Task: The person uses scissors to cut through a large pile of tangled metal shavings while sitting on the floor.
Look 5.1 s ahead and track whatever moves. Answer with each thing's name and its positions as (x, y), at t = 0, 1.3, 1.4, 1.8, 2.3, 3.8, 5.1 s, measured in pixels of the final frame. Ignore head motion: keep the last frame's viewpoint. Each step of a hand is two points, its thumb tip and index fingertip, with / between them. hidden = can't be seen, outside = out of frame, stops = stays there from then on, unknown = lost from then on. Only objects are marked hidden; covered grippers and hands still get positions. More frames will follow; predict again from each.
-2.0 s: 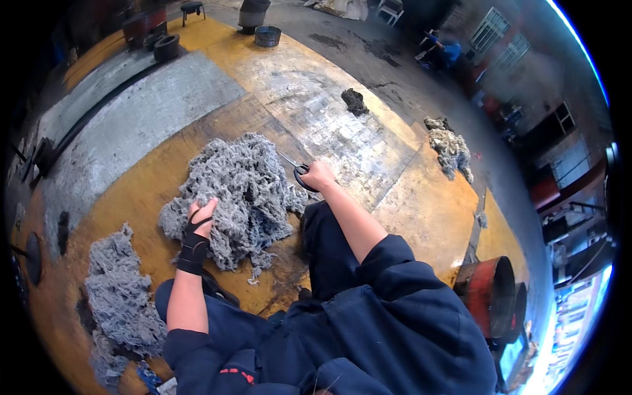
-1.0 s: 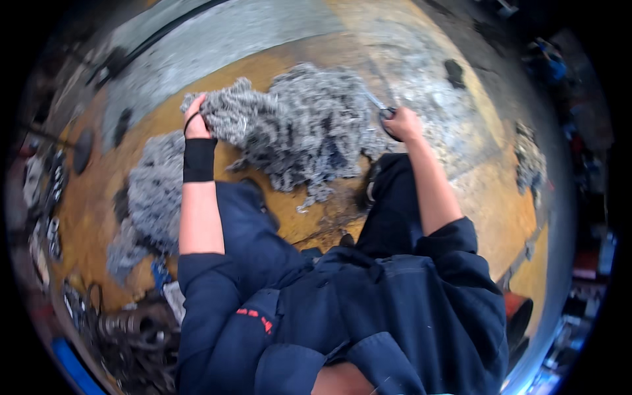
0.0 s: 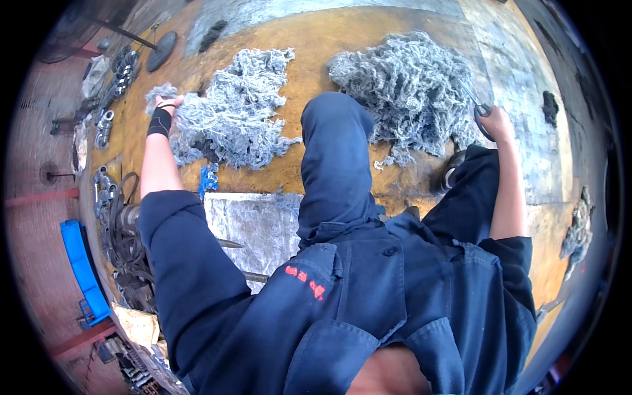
black-handled scissors: (479, 108) (491, 66) (496, 70) (488, 64) (476, 49) (437, 69) (417, 94)
clump of tangled gray strands: hidden hidden hidden (423, 46) (447, 13) (379, 103) (351, 105)
left hand: (180, 99)/(170, 97) (387, 87)/(403, 73) (388, 91)/(401, 78) (423, 31)/(421, 26) outside (393, 83)/(399, 89) (366, 73)/(370, 83)
right hand: (477, 116)/(488, 118) (480, 60)/(479, 70) (485, 62)/(483, 72) (480, 59)/(479, 71) (481, 35)/(456, 49) (426, 73)/(435, 87) (409, 86)/(414, 118)

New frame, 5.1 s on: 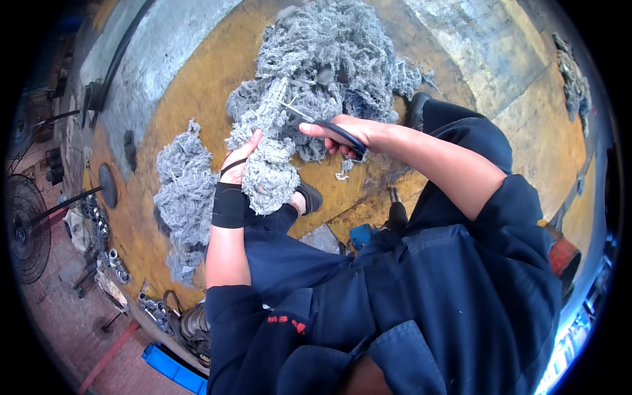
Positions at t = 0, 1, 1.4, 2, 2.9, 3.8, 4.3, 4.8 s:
black-handled scissors: (318, 123) (309, 137) (309, 135) (308, 87) (304, 122) (300, 142) (295, 141) (296, 123)
clump of tangled gray strands: (269, 176) (274, 182) (277, 184) (286, 193) (292, 195) (293, 193) (288, 193) (293, 198)
left hand: (256, 132)/(270, 131) (282, 145)/(285, 141) (287, 148)/(290, 145) (293, 163)/(297, 151) (295, 187)/(300, 162) (298, 190)/(302, 168) (277, 173)/(272, 146) (302, 186)/(307, 167)
right hand: (302, 129)/(335, 149) (294, 145)/(337, 157) (295, 143)/(336, 155) (291, 84)/(319, 113) (291, 128)/(329, 146) (291, 151)/(331, 159) (285, 148)/(323, 160) (285, 125)/(319, 149)

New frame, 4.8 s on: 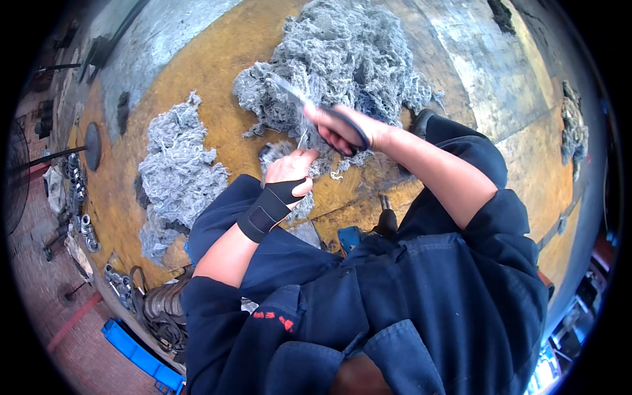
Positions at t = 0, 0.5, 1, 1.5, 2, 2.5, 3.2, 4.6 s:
black-handled scissors: (318, 109) (352, 148) (347, 160) (337, 152) (340, 154) (358, 78) (368, 87) (432, 50)
clump of tangled gray strands: (294, 186) (294, 212) (298, 212) (294, 209) (296, 202) (305, 183) (125, 189) hidden
left hand: (306, 176)/(314, 157) (311, 182)/(314, 178) (317, 184)/(320, 180) (302, 191)/(312, 177) (312, 181)/(317, 169) (319, 171)/(322, 155) (96, 184)/(104, 180) (327, 108)/(335, 91)
right hand: (307, 108)/(333, 140) (340, 155)/(372, 171) (336, 161)/(364, 186) (325, 156)/(358, 173) (328, 155)/(362, 172) (341, 77)/(360, 105) (351, 86)/(380, 104) (413, 40)/(411, 58)

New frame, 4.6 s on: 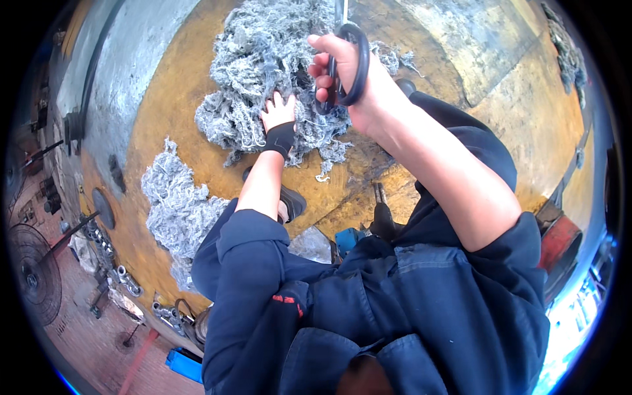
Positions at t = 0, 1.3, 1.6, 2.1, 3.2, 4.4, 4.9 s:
black-handled scissors: (345, 38) (277, 18) (267, 35) (316, 23) outside (345, 3) outside
clump of tangled gray strands: hidden (180, 67) (254, 41) (276, 80) outside (283, 28) (313, 7)
left hand: (289, 117)/(290, 97) (154, 49)/(136, 38) (267, 90)/(238, 33) (265, 115)/(240, 85) (164, 131)/(154, 111) (219, 99)/(200, 90) (194, 115)/(181, 108)
right hand: (312, 38)/(322, 60) (238, 40)/(264, 55) (244, 80)/(266, 67) (300, 54)/(314, 50) outside (310, 16)/(317, 28) outside

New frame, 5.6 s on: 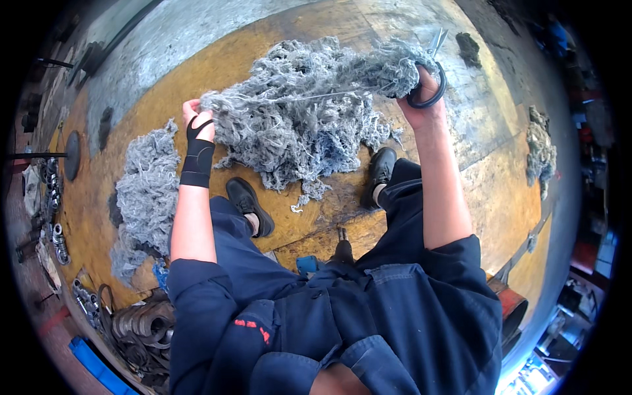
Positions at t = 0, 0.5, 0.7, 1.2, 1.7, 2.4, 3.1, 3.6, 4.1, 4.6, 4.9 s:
black-handled scissors: (430, 65) (405, 66) (369, 82) (336, 107) (307, 85) (341, 55) (363, 38) hidden hidden hidden (338, 69)
clump of tangled gray strands: (387, 69) (363, 82) (332, 109) (312, 143) (287, 132) hidden hidden hidden hidden hidden (317, 112)
left hand: (210, 108)/(199, 102) (282, 113)/(307, 151) (293, 114)/(313, 127) (270, 102)/(321, 102) (314, 99)/(346, 110) (409, 192)/(398, 199) (405, 200)/(394, 202) (400, 199)/(391, 198) (398, 194)/(389, 190) unknown
right hand: (413, 62)/(408, 57) (380, 89)/(378, 74) (339, 126)/(334, 99) (338, 155)/(323, 122) (297, 124)/(290, 112) (311, 75)/(314, 69) (314, 55)/(317, 51) (314, 57)/(318, 54) (303, 59)/(307, 58) (301, 64)/(305, 63) (328, 94)/(330, 91)

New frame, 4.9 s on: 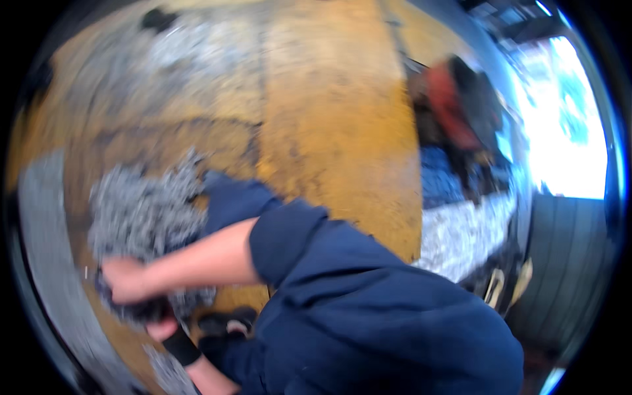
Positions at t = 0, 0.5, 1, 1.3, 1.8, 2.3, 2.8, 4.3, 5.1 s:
black-handled scissors: (97, 276) (142, 306) (177, 303) (205, 321) (171, 342) (206, 300) (197, 326) (99, 244) (101, 219)
clump of tangled gray strands: (133, 304) (164, 322) (228, 329) (230, 337) (250, 322) (254, 334) (246, 346) outside hidden
right hand: (118, 292)/(116, 284) (153, 316)/(159, 294) (182, 318)/(201, 288) (206, 337)/(227, 307) (170, 350)/(196, 331) (207, 313)/(228, 285) (199, 336)/(208, 307) (87, 249)/(104, 246) (89, 220)/(98, 221)

